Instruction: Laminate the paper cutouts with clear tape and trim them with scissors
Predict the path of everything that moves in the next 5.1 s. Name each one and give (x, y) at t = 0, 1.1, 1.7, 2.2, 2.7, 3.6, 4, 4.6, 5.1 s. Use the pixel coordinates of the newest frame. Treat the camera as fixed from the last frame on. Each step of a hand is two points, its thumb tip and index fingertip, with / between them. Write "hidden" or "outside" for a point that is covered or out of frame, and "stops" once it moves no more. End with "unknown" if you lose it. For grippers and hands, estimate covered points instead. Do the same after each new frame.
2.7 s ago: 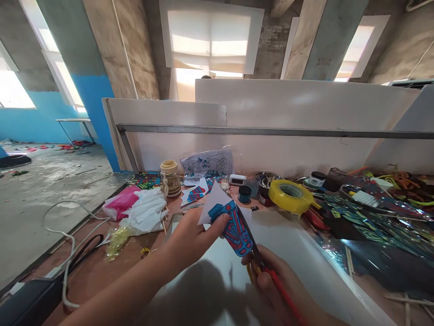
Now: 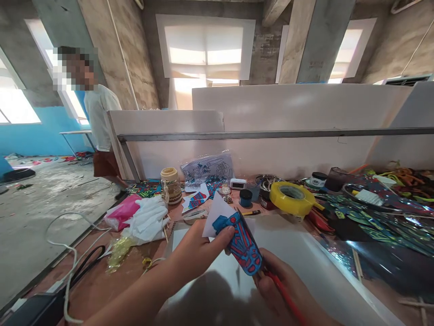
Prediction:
blue and red patterned paper cutout: (239, 238) (232, 226) (219, 215) (213, 207) (216, 214) (231, 227) stops
scissors with red and yellow handles: (265, 274) (260, 264) (260, 260) (260, 257) (254, 268) (259, 275) (259, 276) stops
left hand: (236, 229)/(231, 245) (228, 220)/(228, 231) (226, 212)/(223, 222) (219, 209)/(218, 219) (216, 213)/(219, 221) (231, 228)/(230, 241) (230, 229)/(229, 244) (233, 229)/(231, 242) (234, 229)/(234, 239)

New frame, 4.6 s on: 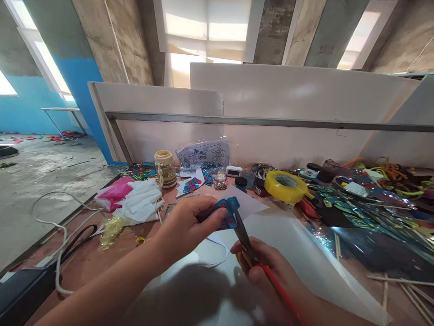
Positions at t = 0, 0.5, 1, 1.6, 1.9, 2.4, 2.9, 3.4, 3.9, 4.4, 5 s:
blue and red patterned paper cutout: (227, 212) (228, 211) (227, 211) (227, 211) (227, 211) (227, 211) (228, 211) (237, 231) (254, 231) (251, 234) (245, 233)
scissors with red and yellow handles: (251, 256) (253, 256) (252, 255) (251, 253) (251, 254) (253, 255) (253, 255) (258, 260) (256, 259) (256, 263) (262, 272)
left hand: (228, 211)/(225, 224) (230, 211)/(228, 221) (228, 210)/(223, 225) (227, 210)/(219, 226) (229, 210)/(220, 226) (229, 210)/(222, 226) (229, 209)/(226, 225) (235, 219)/(230, 232) (234, 221)/(235, 231) (229, 221)/(229, 233) (227, 215)/(231, 222)
right hand: (252, 270)/(232, 256) (249, 271)/(233, 259) (246, 273)/(233, 258) (247, 272)/(234, 260) (248, 274)/(235, 260) (248, 269)/(236, 259) (249, 274)/(237, 260) (258, 279)/(234, 262) (258, 276)/(234, 263) (256, 280)/(235, 265) (250, 280)/(235, 262)

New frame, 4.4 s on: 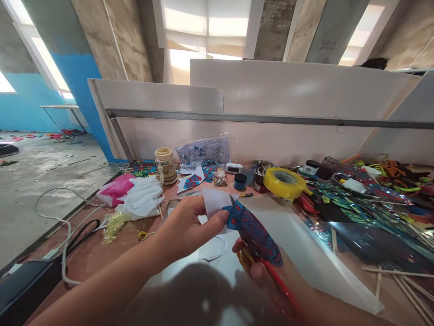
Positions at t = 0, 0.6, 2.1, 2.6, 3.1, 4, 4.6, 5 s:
blue and red patterned paper cutout: (250, 226) (244, 225) (228, 235) (227, 235) (227, 236) (228, 236) (228, 233) (218, 219)
scissors with red and yellow handles: (254, 254) (260, 262) (253, 252) (252, 251) (253, 252) (253, 252) (251, 249) (248, 241)
left hand: (228, 214)/(229, 226) (226, 208)/(230, 215) (226, 206)/(226, 215) (227, 207)/(225, 216) (227, 208)/(226, 217) (227, 207)/(223, 218) (229, 206)/(226, 213) (230, 193)/(221, 199)
right hand: (254, 268)/(234, 256) (248, 268)/(234, 254) (251, 268)/(234, 252) (250, 268)/(232, 252) (252, 266)/(233, 256) (249, 269)/(234, 254) (244, 266)/(232, 250) (233, 257)/(232, 249)

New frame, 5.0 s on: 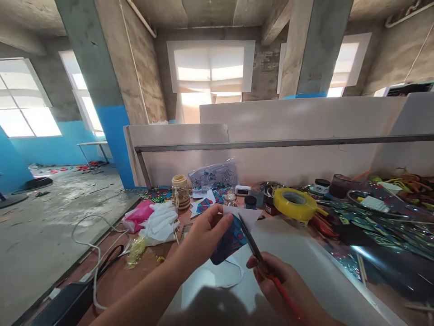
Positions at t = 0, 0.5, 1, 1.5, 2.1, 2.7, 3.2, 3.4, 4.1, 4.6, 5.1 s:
blue and red patterned paper cutout: (231, 238) (231, 235) (232, 244) (229, 247) (229, 248) (229, 248) (230, 232) (229, 229) (219, 232) (226, 231) (225, 231)
left hand: (239, 215)/(232, 221) (237, 220)/(239, 227) (237, 228)/(230, 244) (236, 230)/(226, 245) (236, 230)/(224, 245) (236, 231)/(222, 245) (235, 228)/(230, 230) (231, 219)/(227, 220) (239, 227)/(235, 239) (245, 230)/(244, 241) (246, 230)/(244, 236)
right hand: (249, 279)/(248, 273) (262, 277)/(248, 270) (264, 277)/(248, 270) (257, 282)/(247, 274) (252, 285)/(249, 276) (257, 283)/(249, 275) (258, 282)/(249, 274) (264, 281)/(248, 270) (265, 285)/(247, 276) (268, 275)/(245, 269) (269, 274)/(247, 269)

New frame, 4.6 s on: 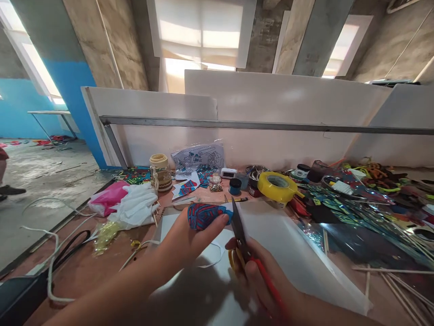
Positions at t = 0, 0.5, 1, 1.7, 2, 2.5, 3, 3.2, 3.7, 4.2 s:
blue and red patterned paper cutout: (207, 216) (206, 216) (205, 205) (199, 202) stops
left hand: (228, 215)/(226, 226) (229, 215)/(227, 220) (222, 213)/(211, 229) (217, 218)/(215, 232) (216, 219)/(214, 230) stops
right hand: (250, 260)/(225, 251) (251, 260)/(227, 251) (245, 265)/(225, 259) (239, 275)/(225, 263) (241, 275)/(226, 263) (232, 277)/(225, 261) (234, 277)/(226, 262) (232, 276)/(226, 262) (235, 280)/(227, 263) (231, 280)/(226, 263)

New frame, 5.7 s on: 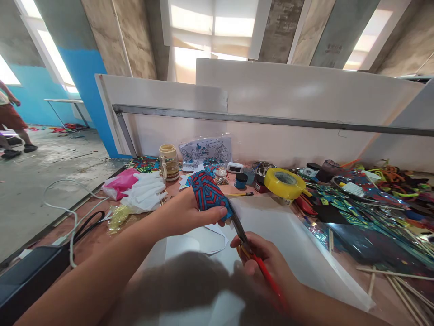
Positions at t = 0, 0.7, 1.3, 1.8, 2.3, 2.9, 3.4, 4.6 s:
blue and red patterned paper cutout: (209, 193) (220, 197) (222, 217) (223, 222) (222, 226) (222, 226) (223, 226) (222, 199)
left hand: (227, 211)/(222, 224) (228, 199)/(230, 205) (226, 205)/(227, 202) (227, 206)/(223, 218) (227, 209)/(219, 224) (227, 209)/(218, 224) (227, 210)/(217, 224) (236, 194)/(232, 198)
right hand: (234, 262)/(232, 251) (254, 248)/(230, 234) (236, 259)/(224, 239) (245, 258)/(230, 246) (246, 261)/(233, 251) (251, 262)/(233, 251) (252, 262)/(233, 253) (256, 255)/(234, 247)

